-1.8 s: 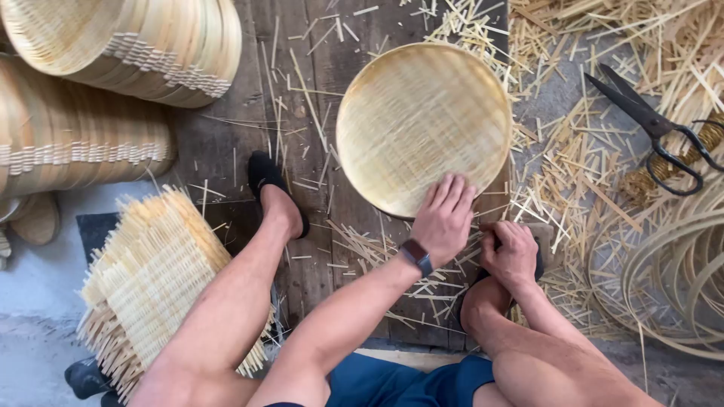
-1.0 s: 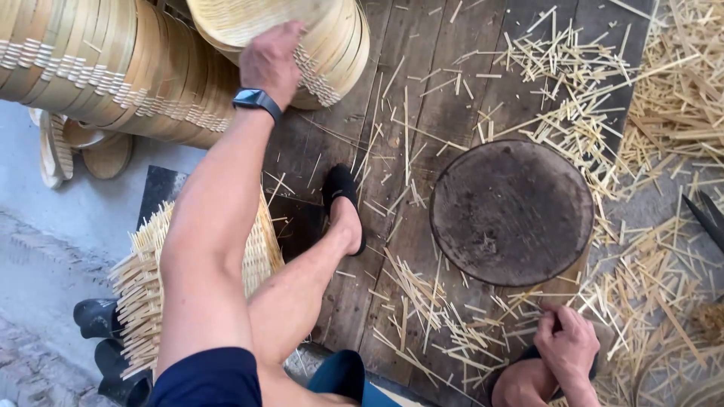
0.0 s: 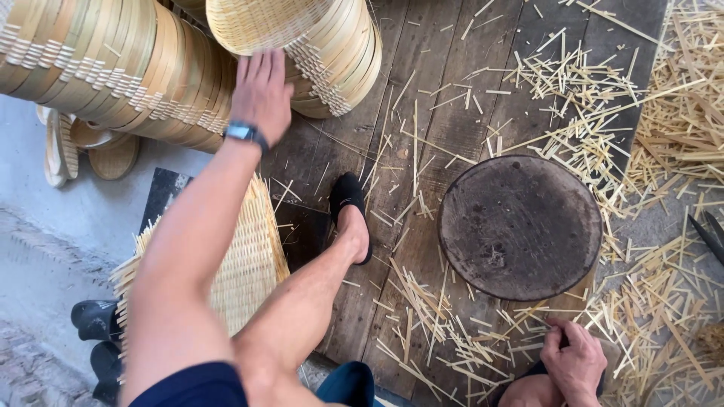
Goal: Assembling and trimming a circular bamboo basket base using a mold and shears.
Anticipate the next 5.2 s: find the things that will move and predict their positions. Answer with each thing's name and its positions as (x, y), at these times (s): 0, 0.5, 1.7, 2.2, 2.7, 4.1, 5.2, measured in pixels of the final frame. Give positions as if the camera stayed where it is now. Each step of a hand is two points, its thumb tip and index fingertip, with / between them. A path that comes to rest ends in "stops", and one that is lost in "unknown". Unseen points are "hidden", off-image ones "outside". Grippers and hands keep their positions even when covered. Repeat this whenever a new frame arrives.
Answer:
woven bamboo mat: (232, 266) (208, 266) (519, 242) (516, 230) (521, 230) (506, 233) (506, 233)
thin bamboo hoop: hidden hidden hidden hidden hidden outside (649, 271)
left hand: (291, 89)/(277, 47) (296, 245)/(251, 214) (472, 251)/(449, 214) (464, 245)/(437, 208) (467, 294)/(511, 262) (487, 316)/(522, 271) (491, 207)/(512, 218)
right hand: (556, 327)/(552, 321) (547, 327)/(544, 323) (579, 274)/(584, 265) (582, 268)/(594, 263) (589, 278)/(604, 273) outside outside

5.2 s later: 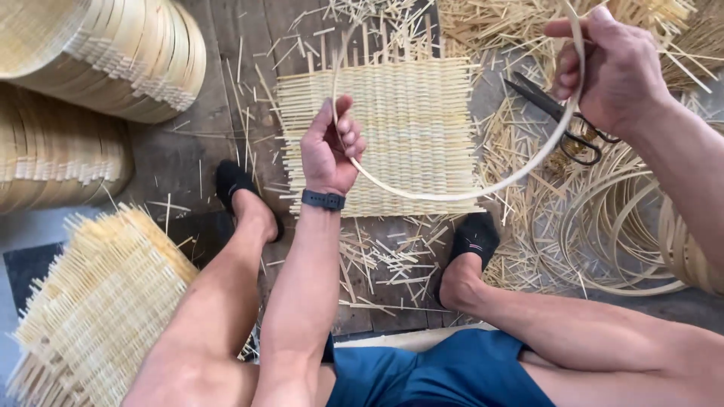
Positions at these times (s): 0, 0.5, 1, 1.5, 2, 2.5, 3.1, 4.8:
thin bamboo hoop: (455, 85) (399, 51) (410, 186) (420, 178) (376, 119) (362, 113) (375, 130) (377, 115)
left hand: (324, 102)/(346, 102) (313, 109)/(333, 94) (339, 97)/(374, 160) (355, 101)/(404, 125) (278, 107)/(308, 115) (293, 135)/(287, 125) (310, 157)/(301, 150) (359, 73)/(349, 76)
right hand: (596, 5)/(558, 34) (554, 32)/(530, 55) (384, 149)/(424, 124) (394, 117)/(422, 74) (499, 54)/(483, 85) (445, 107)/(448, 95) (447, 115)/(453, 113) (363, 212)/(359, 162)

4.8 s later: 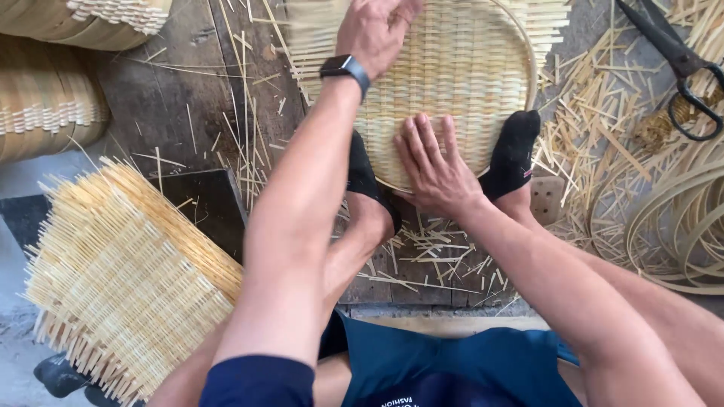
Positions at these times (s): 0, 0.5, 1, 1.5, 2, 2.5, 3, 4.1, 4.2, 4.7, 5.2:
woven bamboo mat: (436, 88) (445, 82) (430, 65) (432, 71) (443, 59) (462, 78) (462, 78) (462, 78) (462, 78) (458, 106) (457, 104)
thin bamboo hoop: (439, 93) (447, 79) (434, 47) (436, 61) (446, 54) (462, 78) (462, 78) (462, 78) (462, 78) (458, 106) (457, 104)
dark round wooden mold: hidden hidden hidden hidden hidden hidden hidden (447, 99) (447, 99) (430, 113) (431, 112)
large black shears: (684, 62) (684, 62) (684, 62) (684, 62) (684, 62) (684, 62) (684, 62) (684, 62) (684, 62) (632, 110) (641, 32)
left hand: (414, 3)/(400, 5) outside outside/(398, 1) outside/(398, 16) (389, 2)/(373, 21) (323, 9)/(330, 27) (304, 59)/(309, 77) (364, 69)/(325, 65) (435, 79)/(359, 81) (449, 140)/(391, 70) (440, 154)/(419, 63)
right hand: (397, 188)/(400, 129) (385, 177)/(390, 135) outside outside/(498, 40) outside/(487, 41) outside (596, 105)/(598, 109) (611, 94)/(628, 84) (631, 97)/(676, 74) (595, 138)/(618, 151) (560, 69)/(539, 105)

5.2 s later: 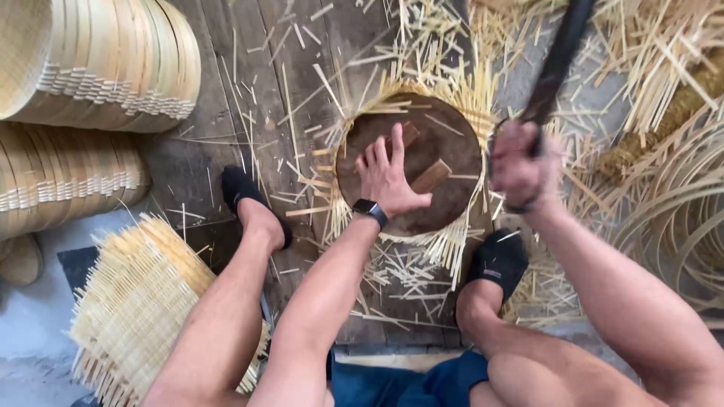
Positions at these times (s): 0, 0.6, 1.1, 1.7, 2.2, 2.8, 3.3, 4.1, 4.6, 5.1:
woven bamboo mat: (409, 165) (404, 180) (391, 167) (396, 180) (415, 183) (422, 179) (422, 178) (424, 180) (426, 180) (425, 173)
thin bamboo hoop: (409, 165) hidden hidden hidden (415, 183) (422, 179) (422, 178) (424, 180) (426, 180) (425, 173)
dark round wooden mold: (409, 165) (409, 179) (411, 159) (411, 174) (413, 182) (415, 180) (415, 179) (416, 182) (416, 182) (415, 176)
large black shears: (541, 102) (518, 149) (522, 143) (517, 135) (517, 143) (519, 146) (508, 146) (492, 143) (482, 130) (479, 134)
left hand: (428, 199)/(396, 126) (397, 222)/(431, 154) (447, 182)/(384, 120) (438, 207)/(394, 135) (420, 220)/(414, 141) (425, 190)/(377, 152) (447, 168)/(374, 147) (451, 172)/(380, 147) (448, 196)/(400, 139) (438, 214)/(423, 142)
right hand: (503, 126)/(500, 155) (501, 165)/(523, 177) (530, 175)/(559, 178) (539, 145)/(558, 146) (535, 153)/(563, 148) (534, 154)/(553, 154) (517, 160)/(542, 162) (494, 161)/(529, 135) (527, 141)/(530, 130) (501, 142)/(523, 139)

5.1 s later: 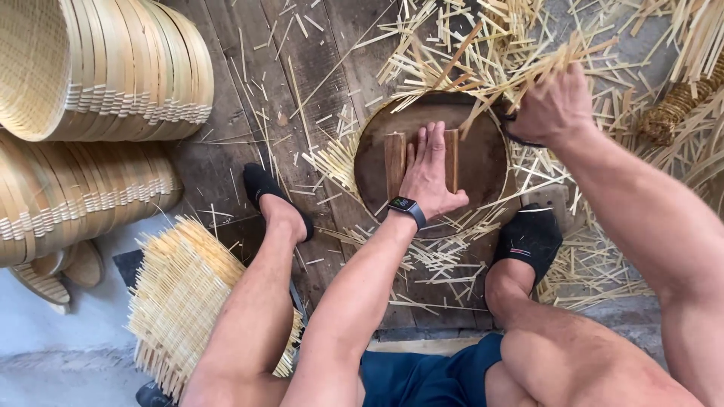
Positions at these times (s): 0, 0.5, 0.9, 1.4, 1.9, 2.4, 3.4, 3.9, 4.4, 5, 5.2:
thin bamboo hoop: (430, 161) (433, 166) (428, 171) (425, 168) (417, 160) (422, 162) (428, 166) (440, 175) stops
dark round wooden mold: (430, 161) (433, 166) (428, 171) (425, 168) (417, 160) (423, 162) (428, 166) (439, 175) stops
large black shears: (500, 109) (498, 103) (490, 105) (503, 106) (522, 104) (528, 109) (526, 96) (611, 87) (601, 94) stops
left hand: (459, 197)/(437, 123) (448, 200)/(454, 141) (435, 200)/(464, 161) (425, 205)/(460, 184) (446, 140)/(374, 143) (466, 162)/(397, 131) (464, 197)/(423, 131) (433, 97)/(421, 90) (474, 106)/(458, 103) (373, 154)/(368, 151) (374, 154)/(368, 154)
right hand: (530, 113)/(557, 107) (532, 118)/(557, 88) (522, 119)/(557, 99) (527, 122)/(560, 100) (538, 123)/(578, 110) (546, 120)/(584, 106) (551, 110)/(579, 106) (591, 137)/(658, 93) (518, 151)/(525, 160) (511, 181)/(520, 177) (511, 179)/(520, 175)

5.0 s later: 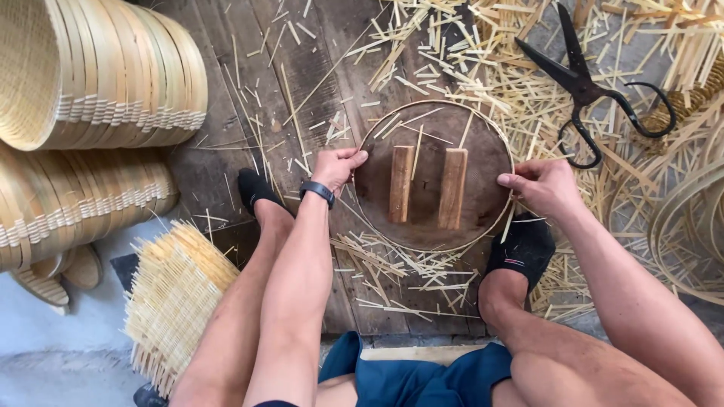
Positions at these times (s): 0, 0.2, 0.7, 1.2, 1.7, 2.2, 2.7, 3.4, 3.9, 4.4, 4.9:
woven bamboo mat: hidden hidden hidden hidden hidden hidden (445, 113) (366, 126) (431, 122) (419, 100) (53, 106)
thin bamboo hoop: (432, 176) (434, 172) (430, 157) (429, 142) (412, 139) (457, 100) (444, 107) (366, 126) (431, 122) (419, 100) (53, 106)
dark round wooden mold: (432, 176) (435, 172) (434, 155) (432, 140) (414, 136) (470, 106) (483, 145) (450, 119) stops
left hand: (364, 152)/(361, 148) (366, 152)/(360, 151) (365, 199)/(375, 201) (387, 204)/(396, 201) (381, 204)/(374, 185) (410, 159)/(391, 107) (378, 137)/(376, 97) (256, 97)/(289, 109) (362, 62)/(360, 54) (400, 204)/(412, 187) (86, 89)/(89, 81)
right hand: (502, 179)/(511, 174) (502, 176)/(512, 172) (502, 180)/(513, 172) (496, 182)/(499, 182) (483, 177)/(499, 166) (451, 141)/(447, 121) (513, 180)/(495, 156) (522, 173)/(483, 178) (505, 185)/(500, 182) (482, 213)/(485, 207) (487, 208)/(492, 206)

